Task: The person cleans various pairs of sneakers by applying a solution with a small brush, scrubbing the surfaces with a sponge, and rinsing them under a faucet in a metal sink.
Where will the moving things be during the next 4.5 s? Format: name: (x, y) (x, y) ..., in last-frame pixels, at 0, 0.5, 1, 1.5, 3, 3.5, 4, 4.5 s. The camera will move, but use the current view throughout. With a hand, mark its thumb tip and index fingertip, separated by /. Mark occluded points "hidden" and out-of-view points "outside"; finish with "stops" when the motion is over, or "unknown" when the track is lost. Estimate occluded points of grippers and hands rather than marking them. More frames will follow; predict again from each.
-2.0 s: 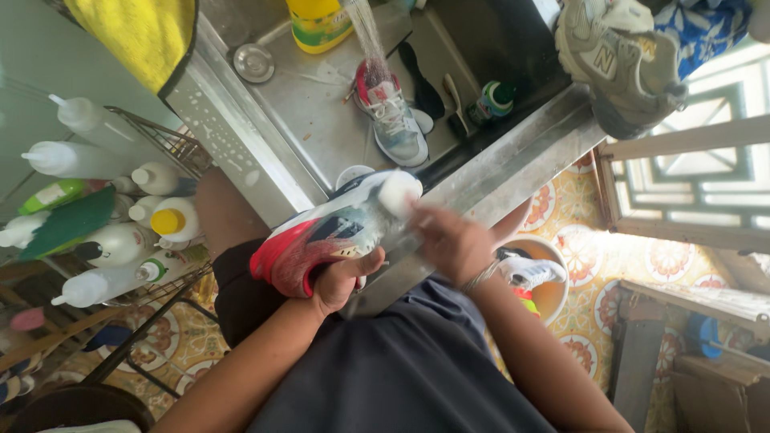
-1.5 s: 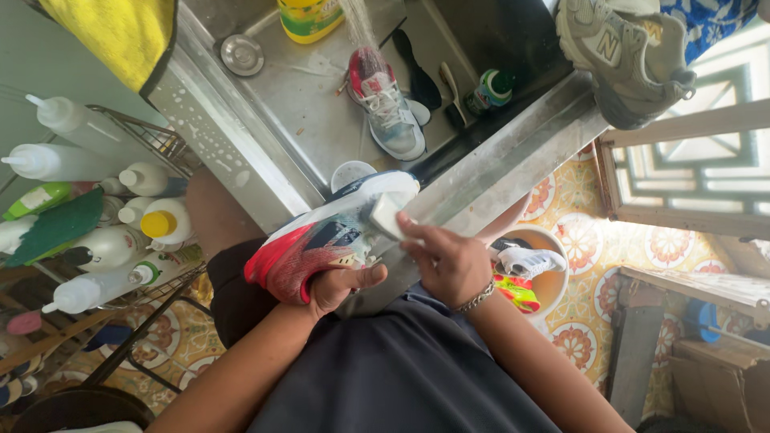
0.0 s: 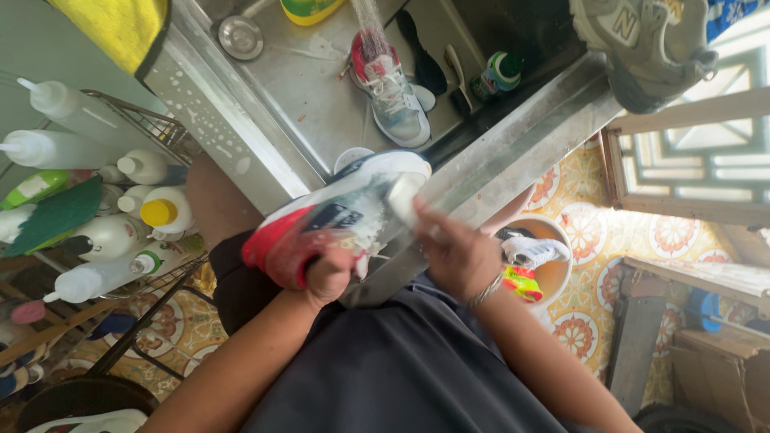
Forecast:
red, grey and white sneaker: (337, 216) (340, 207) (340, 210) (341, 203) (335, 170) (344, 178) (293, 160) (290, 157)
small white scrub brush: (405, 200) (402, 195) (385, 213) (365, 230) (383, 186) (364, 225) (382, 133) hidden
left hand: (337, 240)/(374, 224) (289, 230)/(376, 228) (285, 228)/(377, 208) (248, 209)/(364, 178) (213, 190)/(330, 151) (225, 193)/(350, 163) (196, 177)/(288, 145) (219, 161)/(293, 143)
right hand: (421, 234)/(417, 207) (414, 224)/(404, 206) (409, 239)/(390, 219) (399, 256)/(387, 228) (408, 225)/(392, 217) (403, 237)/(378, 223) (406, 158)/(393, 138) (320, 169)/(318, 163)

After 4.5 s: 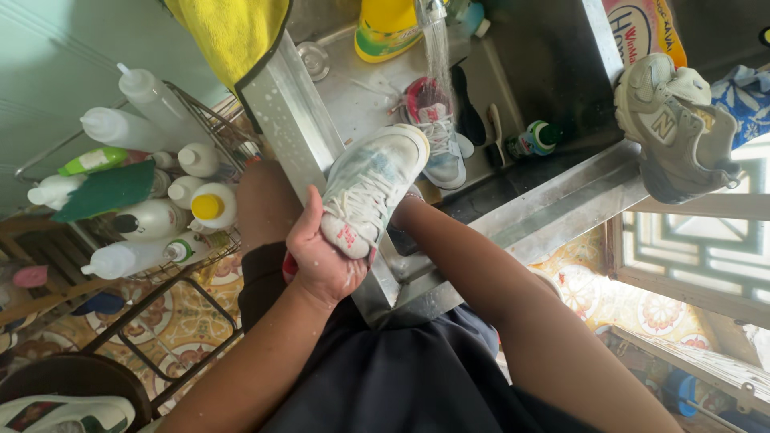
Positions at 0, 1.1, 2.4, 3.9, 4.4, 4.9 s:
red, grey and white sneaker: (365, 192) (399, 227) (415, 219) (445, 227) (412, 208) (451, 229)
small white scrub brush: hidden (413, 232) (425, 247) (420, 219) (419, 266) (422, 224)
left hand: (305, 186)/(367, 180) (352, 196)/(433, 193) (355, 197)/(441, 189) (327, 201)/(447, 195) (313, 186)/(443, 186) (324, 200)/(452, 196)
right hand: (358, 201)/(356, 195) (439, 274)/(437, 253) (449, 286)/(448, 265) (449, 282)/(449, 257) (448, 305)/(445, 281) (450, 294)/(446, 269)

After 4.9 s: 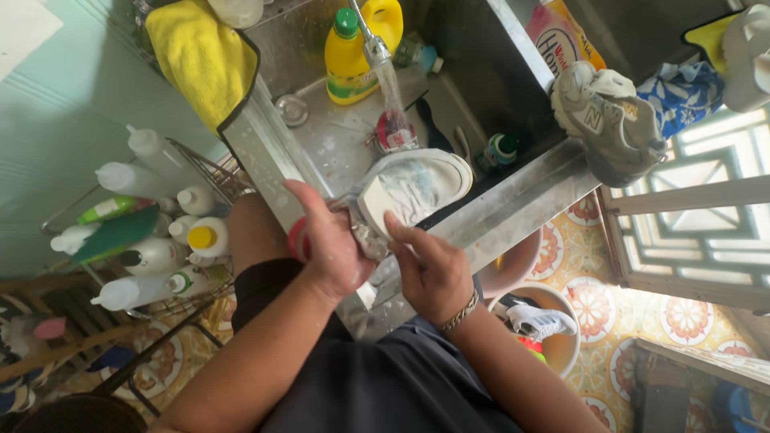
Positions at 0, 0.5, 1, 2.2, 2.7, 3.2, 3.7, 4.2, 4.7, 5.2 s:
red, grey and white sneaker: (395, 202) (366, 192) (385, 227) (395, 114) (382, 135) (379, 136) (374, 138) (381, 129) (391, 121) (395, 114)
small white scrub brush: (379, 209) (382, 233) (407, 175) hidden (385, 175) stops
left hand: (283, 184)/(395, 178) (272, 180)/(387, 170) (300, 200)/(400, 192) (386, 107)/(399, 110) (370, 115)/(385, 133) (367, 123)/(378, 136) (385, 133)/(387, 135) (384, 116)/(390, 134) (368, 105)/(387, 120) (391, 96)/(394, 107)
right hand: (399, 257)/(391, 233) (403, 257)/(394, 237) (422, 223)/(420, 206) (422, 150)/(414, 146) (415, 115)/(387, 124) (409, 114)/(386, 125) (412, 116)/(391, 137) (416, 108)/(388, 117) (422, 96)/(409, 101) (433, 95)/(418, 103)

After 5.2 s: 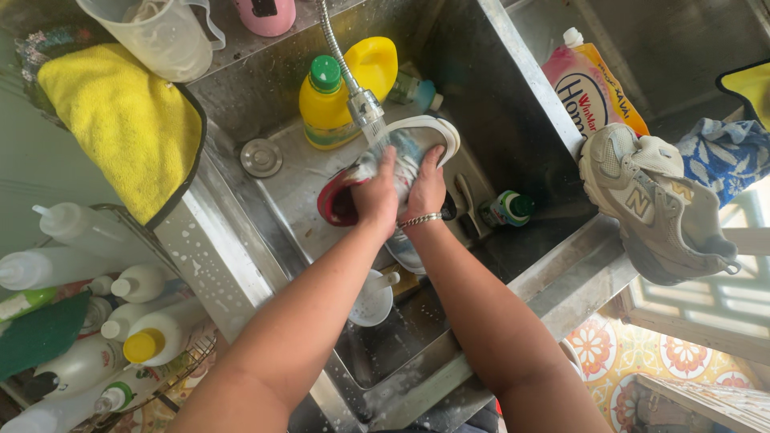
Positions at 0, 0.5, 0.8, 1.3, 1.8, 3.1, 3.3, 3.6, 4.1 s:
red, grey and white sneaker: (391, 166) (398, 157) (402, 153) (402, 152) (380, 161) (390, 160) (397, 156) (406, 153) (454, 165)
left hand: (388, 151)/(389, 155) (407, 153)/(410, 152) (415, 140)/(410, 151) (405, 146)/(414, 153) (365, 140)/(383, 145) (361, 132)/(388, 137) (368, 138)/(386, 142) (371, 141)/(381, 146) (418, 152)/(424, 155)
right hand: (441, 146)/(419, 147) (458, 143)/(434, 141) (463, 144)/(438, 137) (450, 138)/(426, 134) (407, 137)/(392, 148) (393, 147)/(383, 142) (393, 138)/(393, 133) (401, 132)/(409, 124) (455, 198)/(499, 145)

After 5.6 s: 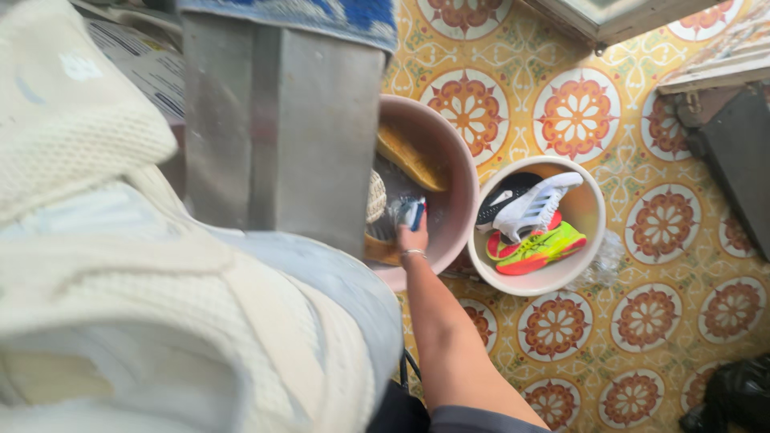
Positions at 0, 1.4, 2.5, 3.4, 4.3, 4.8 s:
red, grey and white sneaker: (410, 214) outside outside (41, 419) outside (38, 377)
left hand: (285, 388)/(191, 343) outside outside outside outside outside
right hand: (405, 223)/(426, 209) outside outside (3, 416)/outside outside (9, 362)/(32, 321)

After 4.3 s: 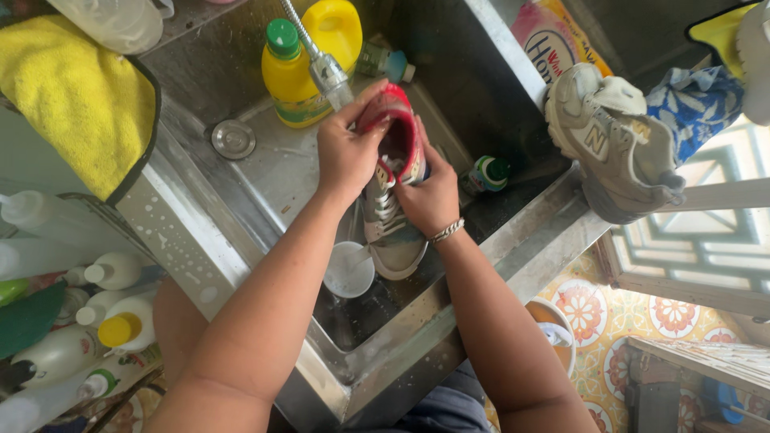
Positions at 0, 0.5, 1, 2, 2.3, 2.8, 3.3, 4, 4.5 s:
red, grey and white sneaker: (392, 183) (404, 175) (403, 170) (461, 204) (440, 189) (420, 156) (404, 168) (354, 135) (354, 142)
left hand: (390, 120)/(386, 83) (406, 153)/(389, 143) (388, 149)/(390, 111) (336, 108)/(343, 101) (344, 117)/(350, 114) (380, 116)/(393, 137) (396, 125)/(397, 141) (331, 119)/(344, 121) (336, 120)/(360, 123)
right hand: (388, 169)/(411, 122) (411, 156)/(417, 151) (393, 155)/(417, 121) (493, 208)/(465, 188) (452, 203)/(449, 158) (416, 202)/(429, 143) (447, 133)/(417, 144) (375, 113)/(373, 126) (374, 107)/(379, 115)

